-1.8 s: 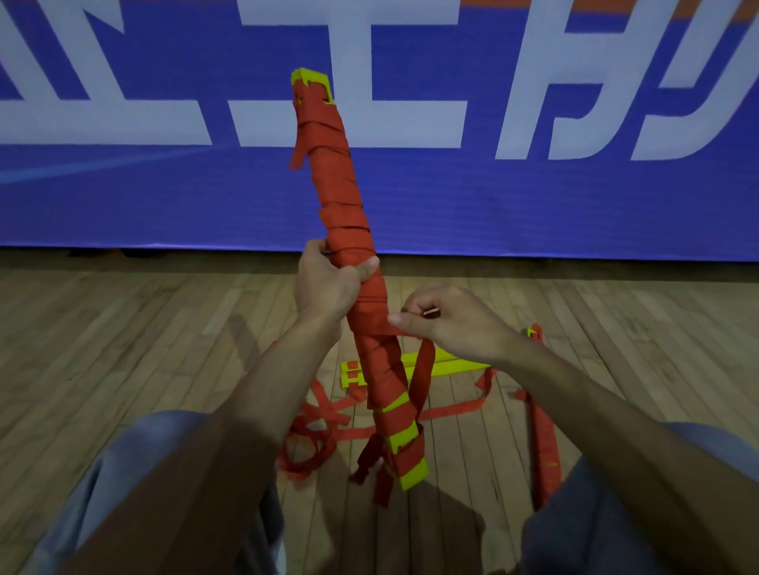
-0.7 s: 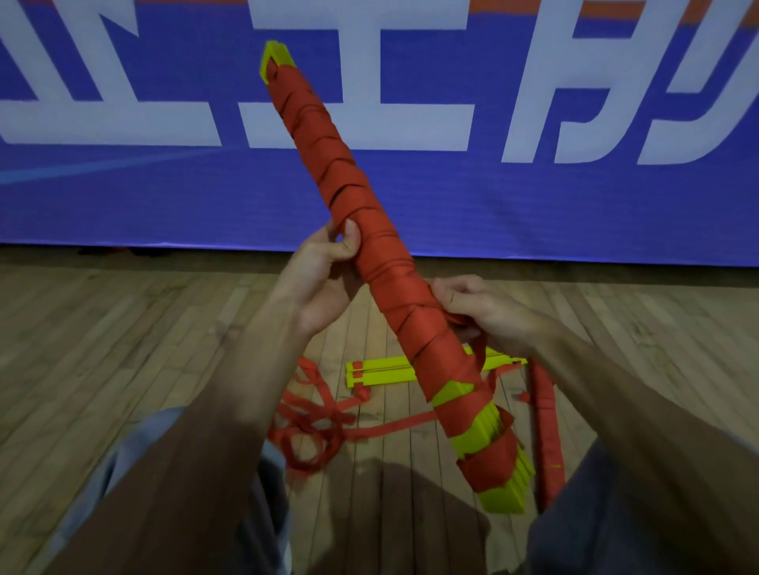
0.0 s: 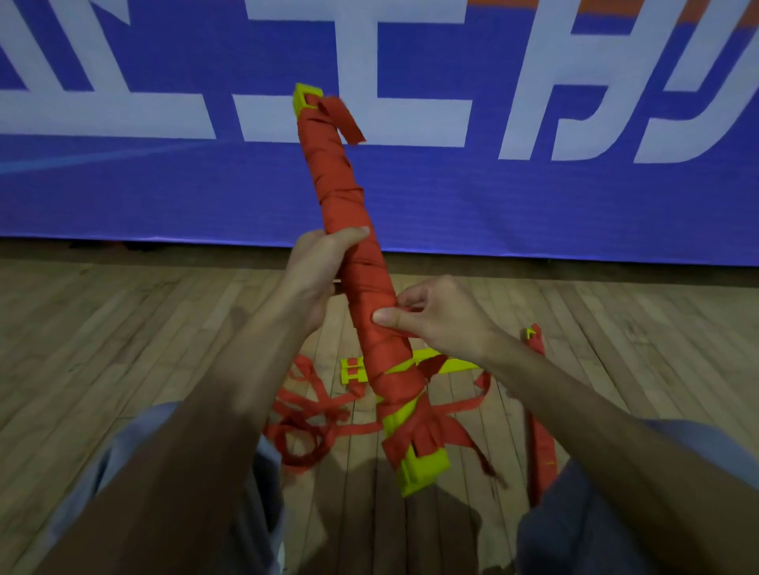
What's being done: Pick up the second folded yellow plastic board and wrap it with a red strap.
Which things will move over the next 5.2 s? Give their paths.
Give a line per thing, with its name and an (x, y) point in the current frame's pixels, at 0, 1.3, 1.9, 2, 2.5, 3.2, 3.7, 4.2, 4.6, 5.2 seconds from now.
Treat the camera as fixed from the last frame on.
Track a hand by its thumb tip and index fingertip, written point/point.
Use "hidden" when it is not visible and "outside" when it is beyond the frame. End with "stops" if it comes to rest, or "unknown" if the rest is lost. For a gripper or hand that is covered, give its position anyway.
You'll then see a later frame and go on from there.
yellow slat bundle wrapped in red strap: (369, 285) (363, 231) (356, 262) (356, 256) (374, 233) (357, 244) (380, 255) (390, 244) (359, 219) (349, 247)
left hand: (368, 230)/(369, 233) (339, 202)/(362, 205) (363, 239)/(348, 234) (357, 235)/(350, 228) (360, 209)/(354, 202) (372, 233)/(364, 215) (363, 227)/(386, 204) (398, 235)/(399, 202) (396, 243)/(362, 215) (349, 216)/(355, 209)
right hand: (372, 314)/(406, 333) (382, 303)/(396, 319) (370, 324)/(393, 310) (375, 320)/(393, 307) (418, 294)/(389, 307) (406, 265)/(392, 304) (421, 313)/(377, 311) (385, 352)/(378, 313) (378, 350)/(396, 307) (413, 321)/(402, 323)

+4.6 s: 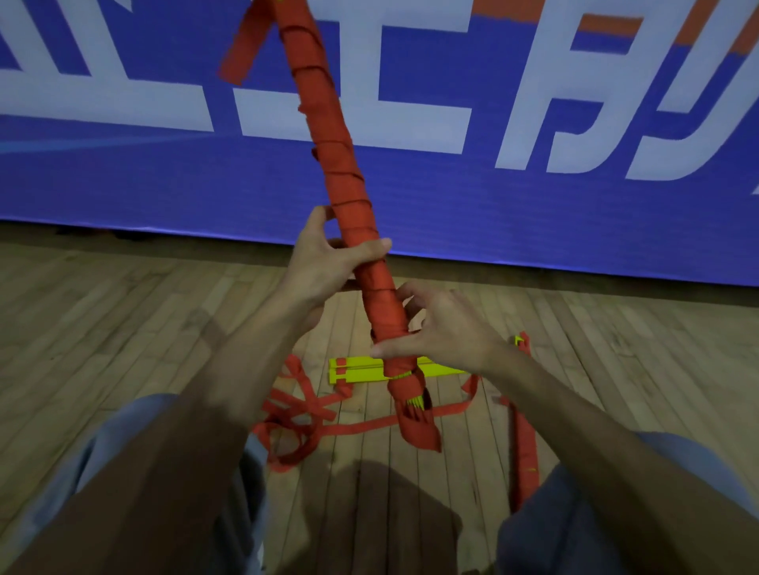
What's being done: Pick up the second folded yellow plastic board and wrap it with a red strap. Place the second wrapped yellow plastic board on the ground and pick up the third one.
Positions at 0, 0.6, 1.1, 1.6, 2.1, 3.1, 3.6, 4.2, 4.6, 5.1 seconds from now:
yellow slat bundle wrapped in red strap: (355, 219) (344, 247) (329, 226) (328, 231) (363, 214) (534, 361) (500, 406) stops
folded yellow plastic slats: (374, 370) (374, 370) (374, 370) (374, 370) (374, 370) (374, 370) (374, 370) (374, 370) (423, 324) (398, 337)
left hand: (390, 245)/(358, 215) (345, 216)/(351, 210) (357, 244)/(340, 222) (356, 253)/(342, 230) (390, 240)/(382, 229) (535, 391)/(526, 372) (502, 435)/(490, 418) (461, 426)/(463, 422) (373, 372)/(374, 366) (351, 374)/(344, 371)
right hand: (367, 351)/(387, 309) (404, 323)/(393, 324) (356, 371)/(377, 342) (375, 366)/(387, 365) (415, 334)/(411, 336) (533, 402)/(531, 401) (501, 443)/(501, 442) (516, 438)/(521, 440) (409, 382)/(414, 380) (397, 385)/(392, 385)

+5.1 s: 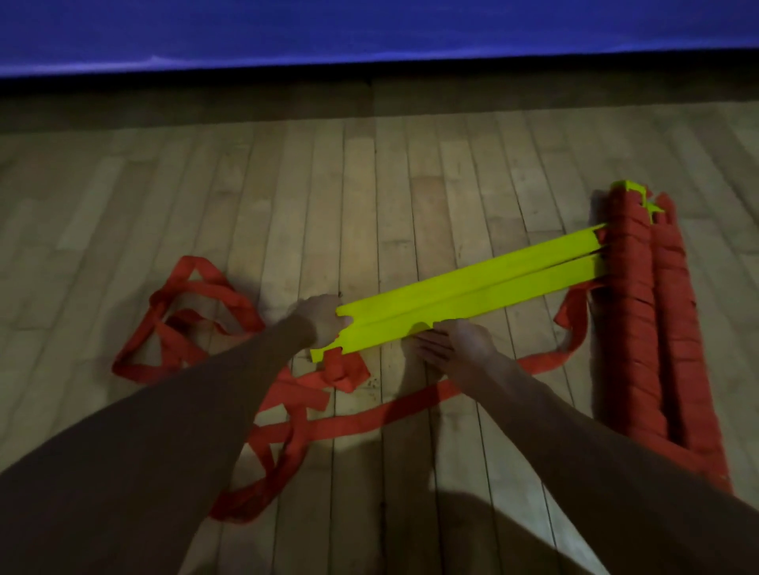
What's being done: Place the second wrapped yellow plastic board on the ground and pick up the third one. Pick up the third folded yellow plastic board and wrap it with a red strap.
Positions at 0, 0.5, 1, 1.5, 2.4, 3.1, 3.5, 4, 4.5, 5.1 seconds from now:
folded yellow plastic slats: (463, 294) (382, 267) (351, 277) (378, 273) (466, 365) (449, 384) (446, 380) (445, 377) (466, 374) (465, 369)
long loose red strap: (267, 397) (217, 439) hidden hidden hidden hidden hidden hidden hidden hidden
left hand: (350, 315)/(336, 308) (243, 286)/(242, 267) unknown
right hand: (434, 329)/(425, 328) (361, 311)/(352, 322) unknown

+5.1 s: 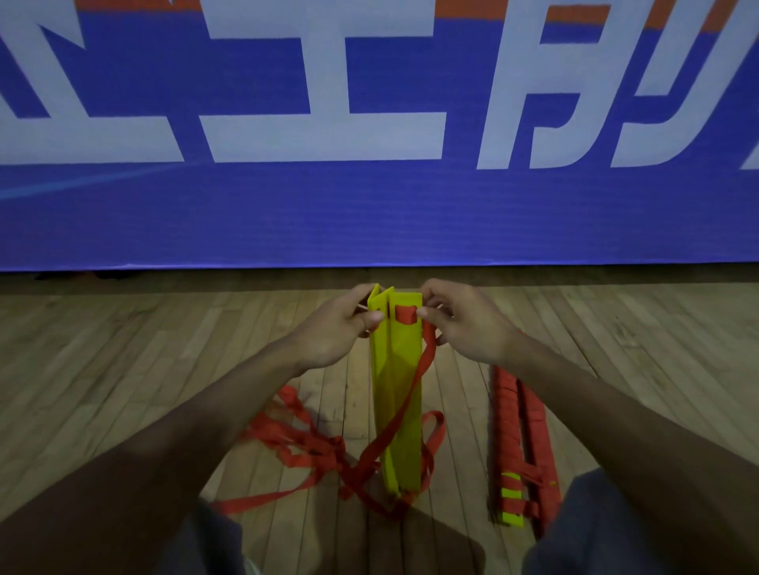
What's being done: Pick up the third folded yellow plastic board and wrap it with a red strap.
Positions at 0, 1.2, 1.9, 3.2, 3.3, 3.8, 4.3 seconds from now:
folded yellow plastic slats: (398, 391) (402, 389) (388, 373) (383, 236) (359, 225) (298, 210) (343, 244)
long loose red strap: (350, 465) (351, 464) (373, 479) (395, 383) (389, 379) (409, 397) (393, 438)
left hand: (381, 311)/(396, 294) (405, 301)/(401, 306) (376, 236)/(364, 248) (411, 273)/(401, 268) (393, 256)/(381, 254) (331, 232)/(314, 244) (346, 213)/(357, 236)
right hand: (417, 307)/(417, 314) (403, 333)/(407, 326) (356, 345)/(378, 316) (426, 254)/(426, 250) (419, 274)/(416, 273) (401, 315)/(417, 324) (369, 362)/(383, 364)

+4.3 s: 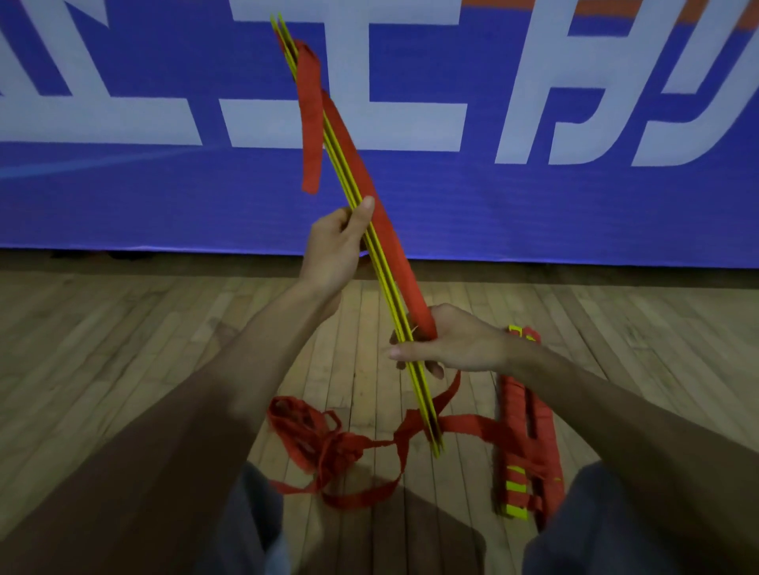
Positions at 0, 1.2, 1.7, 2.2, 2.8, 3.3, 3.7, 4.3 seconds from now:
folded yellow plastic slats: (366, 231) (368, 258) (387, 271) (393, 266) (431, 332) (411, 334) (405, 289) (423, 341)
long loose red strap: (409, 424) (410, 420) (420, 398) (411, 384) (444, 409) (447, 419) (436, 409) (443, 409)
left hand: (372, 200)/(381, 224) (368, 236)/(384, 243) (364, 274)/(363, 270) (381, 275)/(384, 284) (436, 296)/(426, 289) (444, 289)/(455, 287) (420, 278)/(414, 280) (432, 277)/(447, 262)
right hand: (388, 349)/(401, 352) (403, 335)/(410, 360) (448, 266)/(429, 285) (413, 269)/(417, 252) (450, 223)/(451, 264) (451, 208)/(448, 246) (433, 227)/(438, 262) (474, 209)/(483, 236)

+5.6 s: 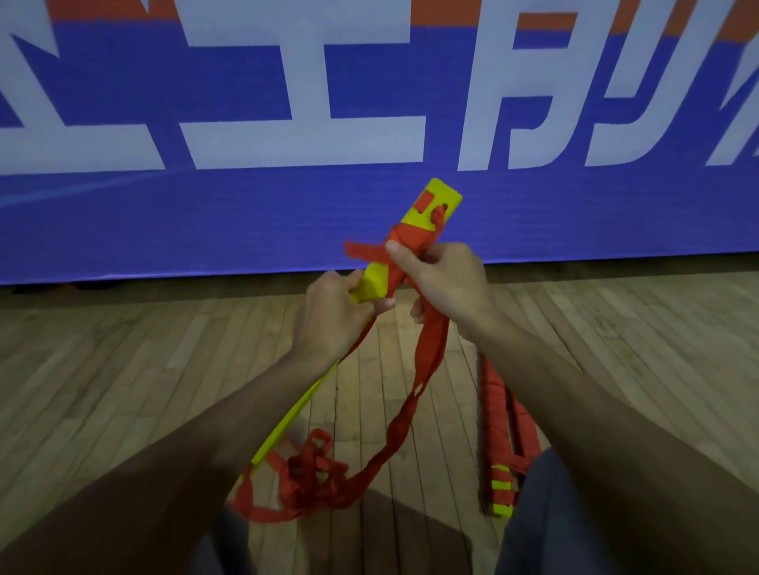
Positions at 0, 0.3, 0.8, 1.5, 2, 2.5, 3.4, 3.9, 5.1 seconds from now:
folded yellow plastic slats: (358, 299) (375, 325) (388, 321) (368, 328) (346, 318) (388, 317) (349, 319) (384, 347) (397, 323)
long loose red strap: (401, 427) (394, 415) (399, 399) (404, 406) (391, 396) (389, 399) (391, 396) (392, 406) (407, 412)
left hand: (395, 293)/(375, 289) (393, 300)/(385, 280) (398, 285)/(409, 289) (396, 299)/(393, 286) (376, 281)/(360, 265) (402, 310)/(401, 285) (376, 309)/(373, 326) (384, 285)/(399, 310) (399, 328)/(407, 323)
right hand: (388, 240)/(400, 273) (419, 230)/(423, 255) (436, 214)/(438, 224) (428, 237)/(428, 264) (437, 239)/(407, 255) (417, 246)/(414, 269) (424, 238)/(408, 256) (435, 236)/(431, 262) (448, 212)/(432, 257)

